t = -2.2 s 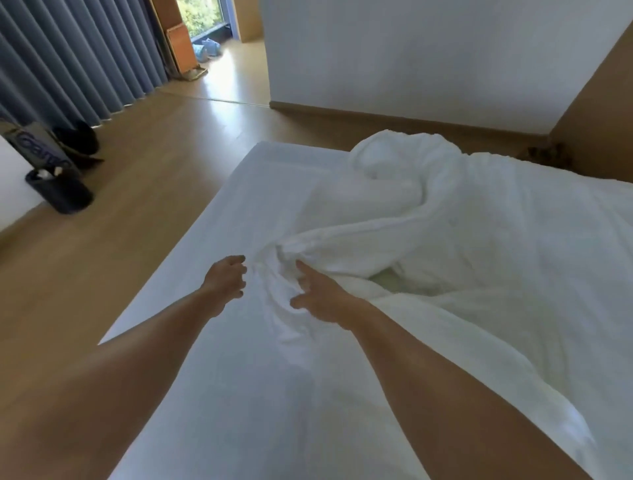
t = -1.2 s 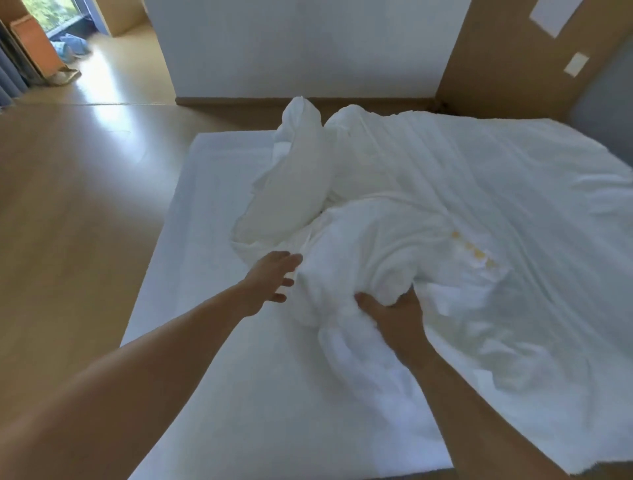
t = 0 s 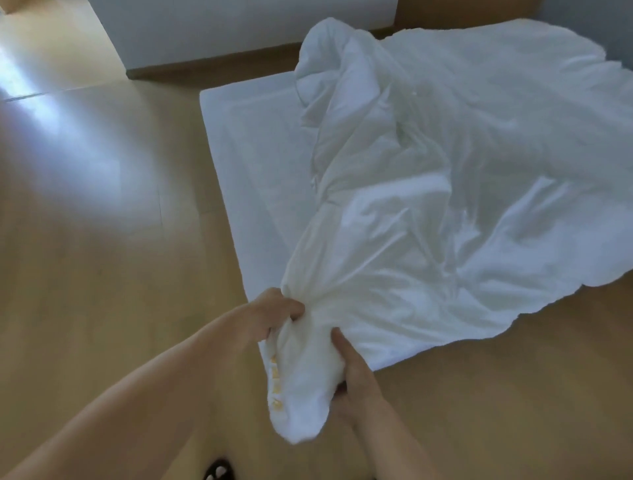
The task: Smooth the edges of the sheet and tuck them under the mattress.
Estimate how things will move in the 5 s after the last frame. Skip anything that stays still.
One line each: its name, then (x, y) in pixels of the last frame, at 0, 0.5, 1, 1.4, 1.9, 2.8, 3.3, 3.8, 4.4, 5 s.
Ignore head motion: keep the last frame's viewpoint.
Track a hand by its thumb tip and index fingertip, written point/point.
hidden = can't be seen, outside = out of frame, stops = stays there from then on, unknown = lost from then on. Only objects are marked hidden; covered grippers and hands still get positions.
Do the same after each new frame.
white duvet: (455, 198) (342, 181) (465, 169) (465, 169) (465, 169) (465, 169) (465, 169) (392, 7) outside outside
left hand: (297, 317)/(299, 313) (181, 323)/(178, 321) (171, 138)/(181, 129) (122, 53)/(132, 47) outside outside outside/(298, 2) (309, 49)/(334, 54) (275, 28)/(278, 27) outside
right hand: (323, 335)/(315, 346) (259, 417)/(279, 421) (210, 173)/(243, 164) (166, 76)/(193, 68) (180, 31)/(205, 30) outside (275, 6)/(291, 18) (327, 26)/(320, 58) (277, 38)/(280, 49) (205, 9)/(210, 15)

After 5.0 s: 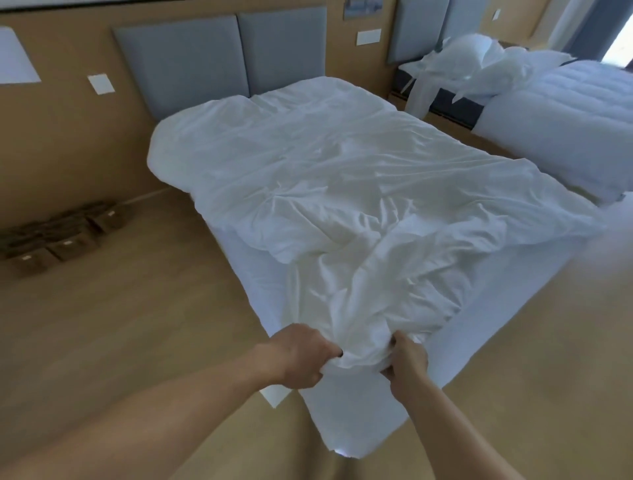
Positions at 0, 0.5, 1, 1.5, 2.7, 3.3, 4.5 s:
white duvet: (346, 193) (353, 246) (365, 263) (367, 284) (405, 286) (414, 293) (443, 270)
left hand: (318, 363)/(331, 356) outside/(331, 450) (318, 394)/(328, 403) outside (368, 476)/outside outside (334, 424)/(339, 408)
right hand: (392, 336)/(388, 333) (366, 471)/(363, 468) (389, 424)/(380, 397) (386, 457)/(371, 434) outside (416, 387)/(412, 386) (416, 389)/(409, 379)

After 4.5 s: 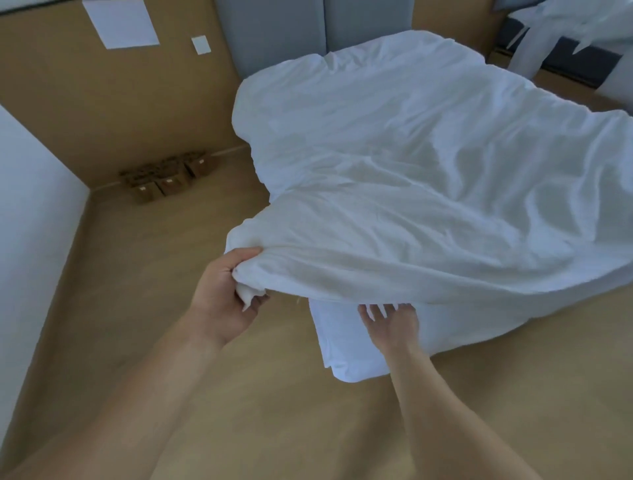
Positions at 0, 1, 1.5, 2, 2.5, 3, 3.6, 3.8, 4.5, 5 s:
white duvet: (415, 163) (394, 162) (407, 199) (395, 159) stops
left hand: (264, 255)/(273, 247) (260, 233)/(272, 228) (248, 331)/(249, 337) (419, 304)/(411, 278) (510, 233)/(492, 204) (549, 141)/(521, 127) (296, 231)/(253, 211) (173, 296)/(126, 274) (26, 214)/(6, 197) (101, 121)/(94, 111)
right hand: (390, 299)/(385, 289) (347, 283)/(353, 277) (365, 376)/(364, 376) (577, 391)/(578, 369) outside outside (373, 177)/(359, 159) (243, 234)/(235, 208) (99, 190)/(106, 174) (148, 112)/(154, 103)

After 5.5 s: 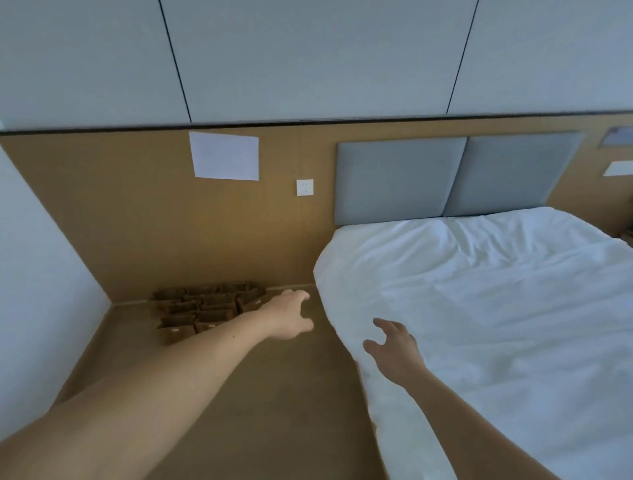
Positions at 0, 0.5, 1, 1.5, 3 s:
white duvet: (504, 327) (504, 327) (504, 327) (504, 327) (417, 237)
left hand: (312, 321)/(308, 291) (329, 226)/(325, 213) (343, 204)/(342, 200) (374, 225)/(368, 220) (343, 233)/(345, 245)
right hand: (368, 339)/(374, 318) (367, 238)/(373, 228) (370, 229)/(380, 227) (406, 261)/(425, 266) (388, 272)/(385, 277)

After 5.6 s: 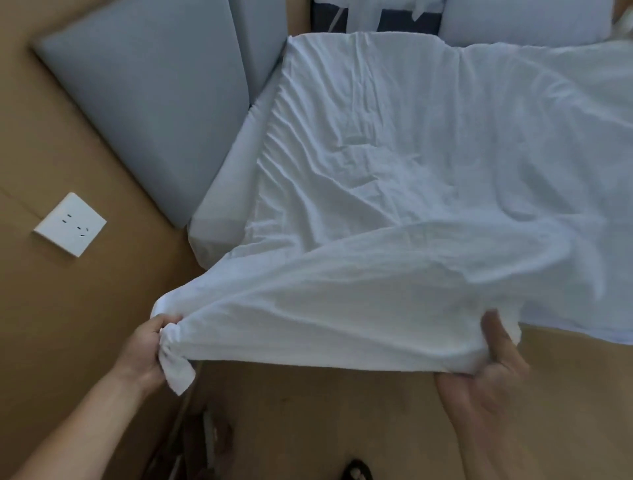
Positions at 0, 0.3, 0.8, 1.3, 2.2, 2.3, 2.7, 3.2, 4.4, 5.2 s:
white duvet: hidden (453, 232) (428, 222) (423, 184) (390, 100) (380, 102) (418, 79) outside (325, 82) (471, 211)

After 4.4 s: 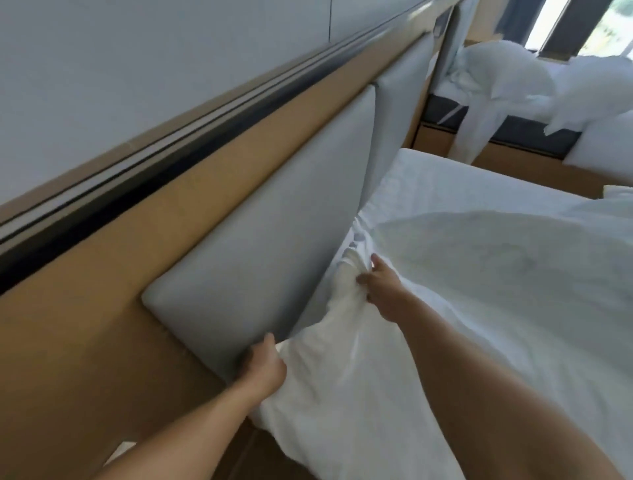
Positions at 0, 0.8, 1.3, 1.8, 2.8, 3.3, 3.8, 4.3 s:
white duvet: (504, 317) (584, 382) (584, 382) outside outside outside outside outside
left hand: (274, 355)/(274, 351) (382, 403)/(383, 355) outside outside outside outside outside outside
right hand: (358, 282)/(368, 253) (490, 421)/(495, 386) outside outside outside outside outside unknown

